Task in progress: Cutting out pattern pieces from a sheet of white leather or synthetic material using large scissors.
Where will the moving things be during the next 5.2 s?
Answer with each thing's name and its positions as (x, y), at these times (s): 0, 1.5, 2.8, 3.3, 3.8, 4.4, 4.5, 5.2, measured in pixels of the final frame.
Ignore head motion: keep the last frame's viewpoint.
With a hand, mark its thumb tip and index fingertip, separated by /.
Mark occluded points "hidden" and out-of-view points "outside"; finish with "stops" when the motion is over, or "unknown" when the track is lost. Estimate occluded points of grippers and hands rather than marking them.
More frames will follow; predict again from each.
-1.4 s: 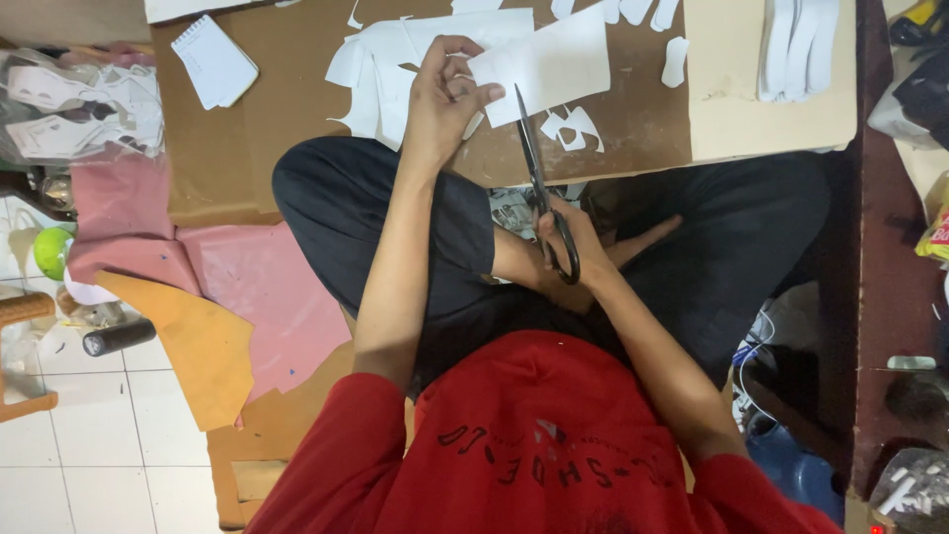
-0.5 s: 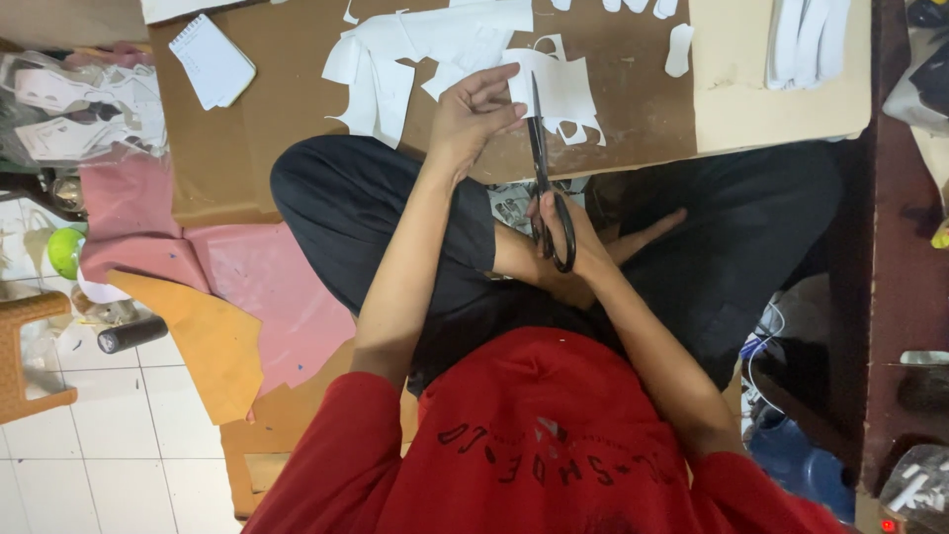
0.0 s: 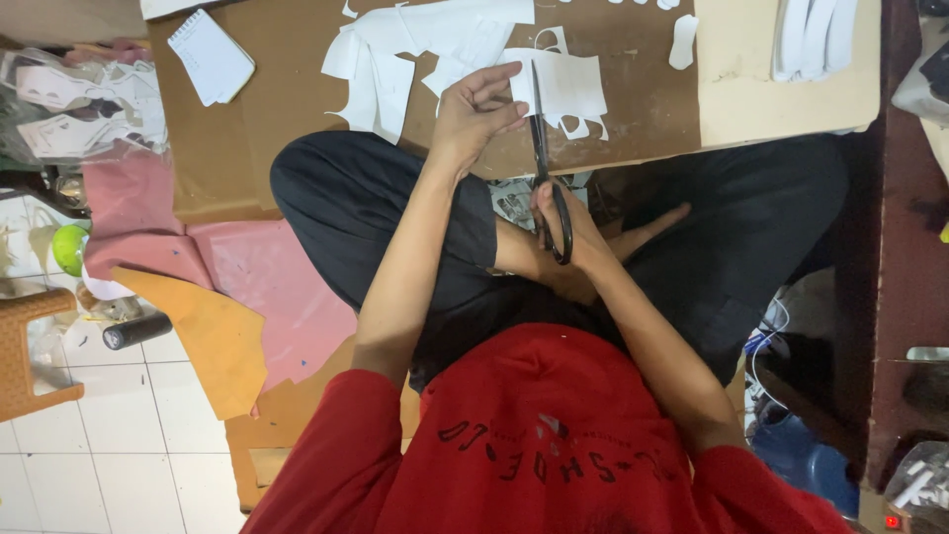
white rectangular sheet: (564, 85) (570, 95) (571, 105) (566, 109) (566, 108) (550, 108) stops
small white rounded strip: hidden hidden hidden hidden (511, 110) (512, 91) (511, 91) (494, 91)
left hand: (525, 114)/(518, 69) (524, 121)/(517, 77) (526, 131)/(522, 83) (520, 101)/(518, 115) (513, 92)/(519, 100) (510, 84)/(512, 92) (510, 84)/(512, 90) (506, 84)/(507, 78)
right hand: (545, 188)/(532, 212) (544, 178)/(539, 219) (543, 165)/(540, 209) (544, 168)/(532, 204) (553, 165)/(535, 196) (548, 175)/(546, 209) stops

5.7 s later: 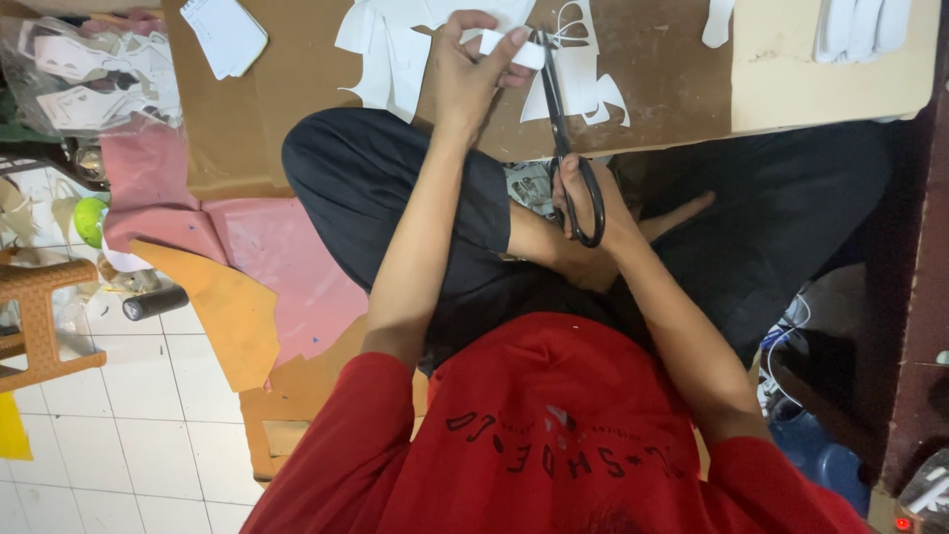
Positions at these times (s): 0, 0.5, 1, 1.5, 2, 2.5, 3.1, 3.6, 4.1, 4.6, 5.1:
small white rounded strip: (513, 49) (522, 41) (525, 37) (528, 35) (533, 38) (538, 40) (538, 40) (551, 56) (548, 67) (538, 69) (536, 65)
left hand: (518, 43)/(494, 25) (529, 65)/(517, 45) (525, 61)/(516, 36) (528, 59)/(522, 29) (530, 68)/(528, 34) (536, 70)/(532, 37) (536, 70)/(532, 37) (547, 86)/(546, 46) (546, 67)/(548, 71) (540, 60)/(544, 68) (535, 55)/(540, 63)
right hand: (569, 157)/(559, 198) (545, 161)/(538, 191) (549, 155)/(544, 192) (550, 164)/(550, 197) (543, 163)/(543, 190) (551, 155)/(543, 185) (550, 160)/(547, 190) (562, 144)/(548, 173) (559, 157)/(546, 180) (568, 156)/(550, 181) (566, 159)/(553, 188)

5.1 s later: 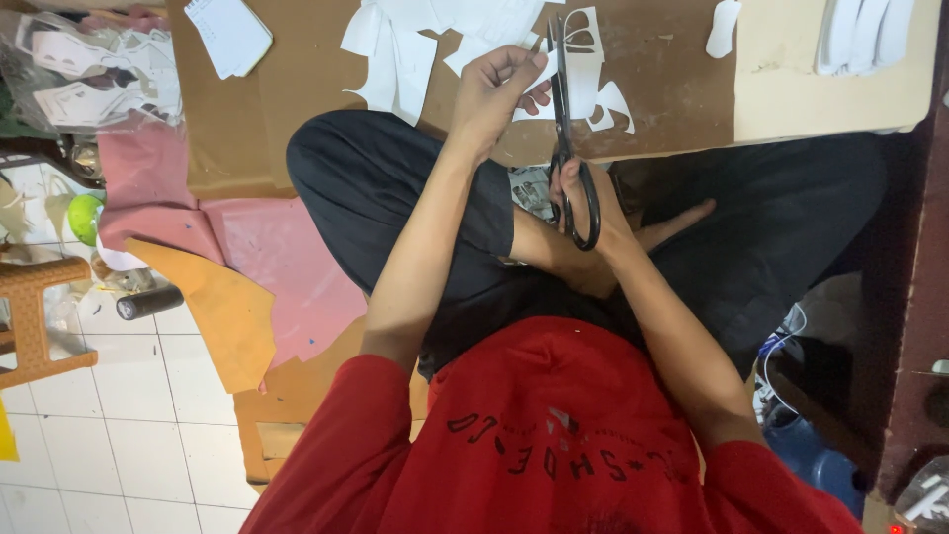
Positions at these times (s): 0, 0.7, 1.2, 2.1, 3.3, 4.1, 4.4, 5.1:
large black scissors: (565, 139) (566, 139) (568, 140) (674, 139) (741, 124) (757, 111) (746, 110) (735, 117)
small white rounded strip: (541, 73) (532, 78) (529, 59) (619, 43) (717, 18) outside outside outside
left hand: (540, 62)/(545, 70) (553, 81)/(553, 85) (540, 71)/(543, 71) (601, 61)/(597, 49) (714, 39)/(707, 22) outside outside outside
right hand: (570, 165)/(556, 194) (577, 163)/(555, 187) (579, 166)/(562, 189) (677, 160)/(638, 176) (747, 145)/(689, 169) (759, 136)/(699, 156) (744, 132)/(694, 155) (734, 139)/(688, 163)

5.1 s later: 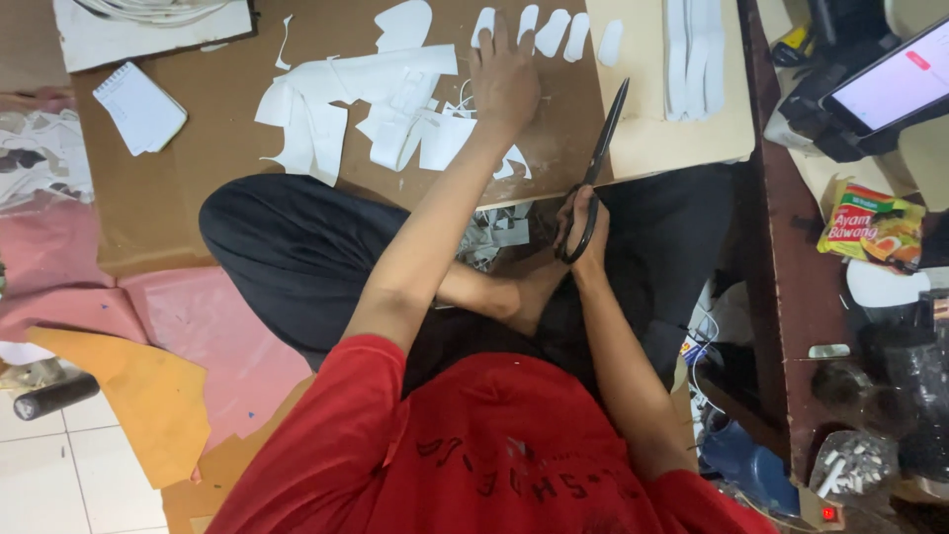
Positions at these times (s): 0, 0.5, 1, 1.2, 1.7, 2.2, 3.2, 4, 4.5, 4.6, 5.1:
large black scissors: (592, 169) (591, 171) (590, 169) (586, 174) (565, 186) (547, 138) (496, 193) (469, 194) stops
white rectangular sheet: (446, 142) (446, 142) (446, 142) (446, 142) (462, 155) (446, 147) (384, 102) (394, 117) stops
left hand: (518, 70)/(523, 29) (546, 69)/(559, 26) (584, 77)/(609, 37) (494, 76)/(491, 62) (440, 136)/(430, 138) (420, 144)/(421, 153) (426, 127)/(415, 101) (439, 138)/(431, 114) stops
right hand: (592, 187)/(566, 209) (591, 187)/(563, 210) (589, 189)/(563, 212) (587, 191)/(561, 213) (557, 203)/(547, 218) (494, 162)/(520, 150) (489, 210)/(483, 223) (466, 209)/(470, 233) (472, 214)/(468, 233) (472, 213)/(471, 234) (469, 207)/(474, 234)

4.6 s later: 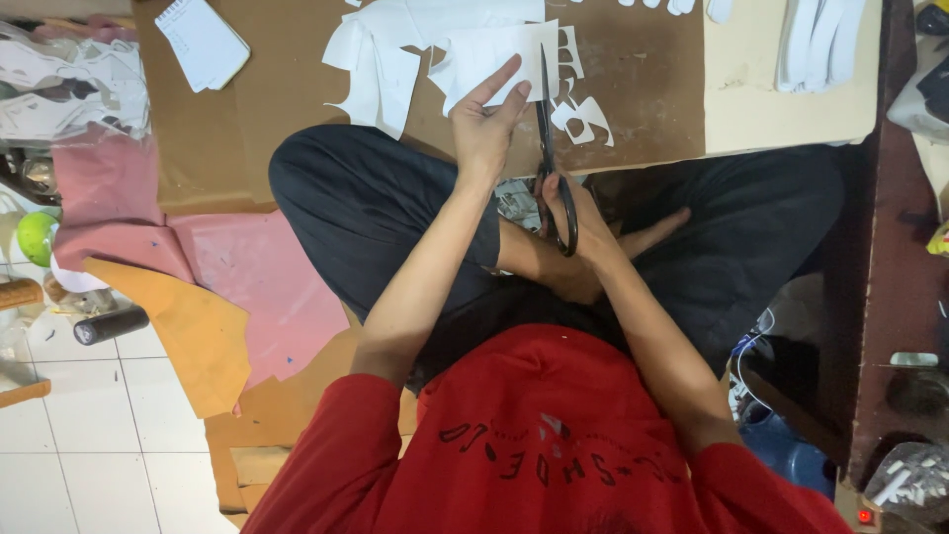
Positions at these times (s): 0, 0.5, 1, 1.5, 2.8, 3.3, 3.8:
large black scissors: (549, 157) (549, 159) (548, 160) (559, 134) (571, 134) (568, 145) (565, 152)
white rectangular sheet: (501, 61) (503, 59) (499, 61) (515, 78) (512, 67) (508, 50) (508, 48)
left hand: (525, 91)/(519, 63) (528, 92)/(521, 62) (525, 93)/(521, 62) (539, 109)/(534, 78) (528, 110)/(525, 65) (508, 95)/(496, 47) (500, 82)/(489, 39)
right hand: (551, 178)/(539, 201) (546, 172)/(544, 201) (543, 176)/(547, 212) (555, 154)/(542, 175) (574, 155)/(560, 179) (567, 164)/(563, 193) (565, 171)/(564, 206)

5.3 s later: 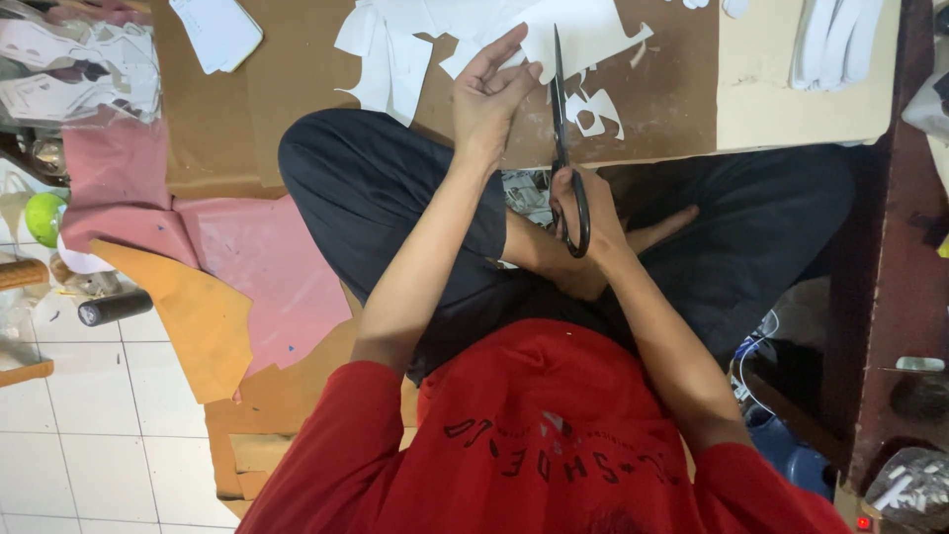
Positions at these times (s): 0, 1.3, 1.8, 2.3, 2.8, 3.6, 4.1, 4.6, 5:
white rectangular sheet: (571, 36) (587, 56) (583, 59) (587, 76) (585, 85) (595, 89) (595, 97) (592, 102) (589, 108)
left hand: (536, 76)/(522, 35) (545, 88)/(542, 40) (543, 89)/(540, 40) (550, 90)/(540, 39) (542, 77)/(546, 80) (548, 78)/(553, 91) (554, 84)/(558, 99) (549, 82)/(555, 96) (545, 77)/(550, 90)
right hand: (562, 170)/(557, 203) (555, 170)/(553, 194) (560, 162)/(557, 203) (558, 166)/(548, 185) (548, 171)/(541, 192) (567, 169)/(554, 191) (566, 175)/(546, 192) (576, 171)/(551, 185) (577, 171)/(556, 195)

